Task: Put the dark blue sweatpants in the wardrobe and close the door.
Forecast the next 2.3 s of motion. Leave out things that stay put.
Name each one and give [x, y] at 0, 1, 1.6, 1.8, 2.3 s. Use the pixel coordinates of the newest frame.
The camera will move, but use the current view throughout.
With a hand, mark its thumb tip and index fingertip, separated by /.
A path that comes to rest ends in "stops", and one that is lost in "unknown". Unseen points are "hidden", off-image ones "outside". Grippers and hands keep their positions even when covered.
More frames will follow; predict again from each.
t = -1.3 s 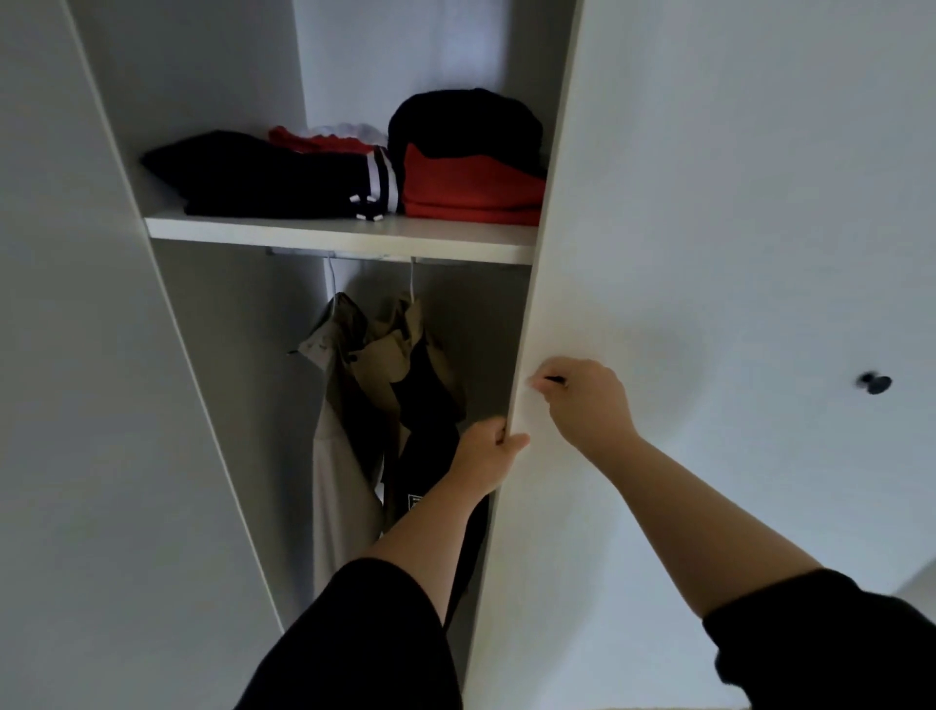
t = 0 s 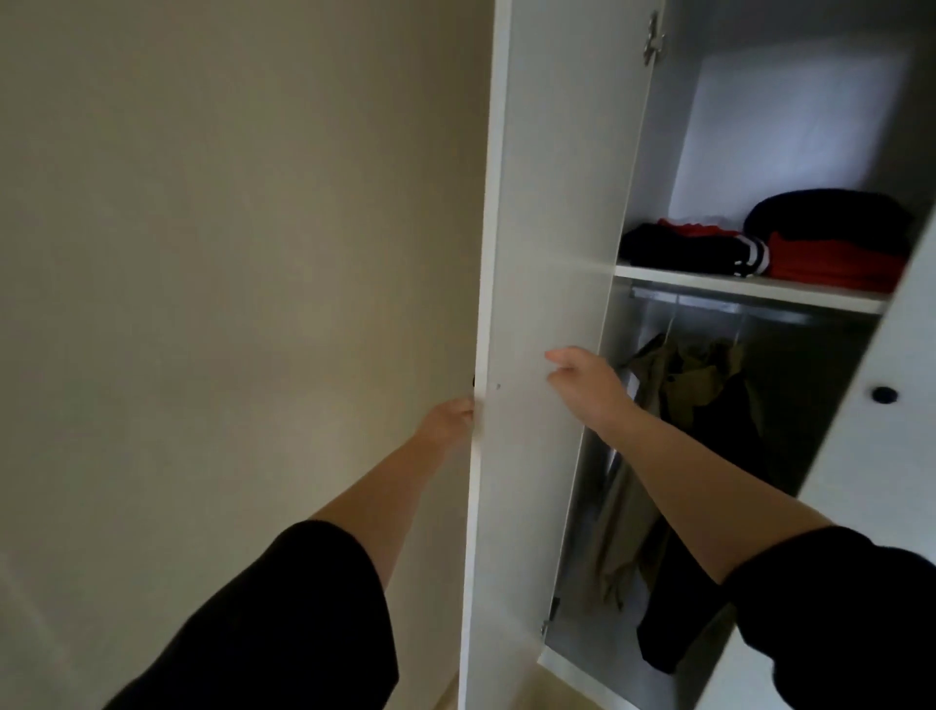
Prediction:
white wardrobe door with black knob: [544, 344] [665, 351] [708, 345] [702, 346] [695, 335]
white wardrobe door with black knob: [885, 468] [885, 468] [885, 468] outside outside
left hand: [466, 426]/[478, 406] [703, 423]/[694, 427] [825, 398]/[811, 402] [825, 382]/[813, 390] [834, 378]/[816, 383]
right hand: [550, 373]/[544, 353] [745, 365]/[750, 365] [910, 383]/[903, 382] [888, 390]/[884, 394] [894, 394]/[882, 395]

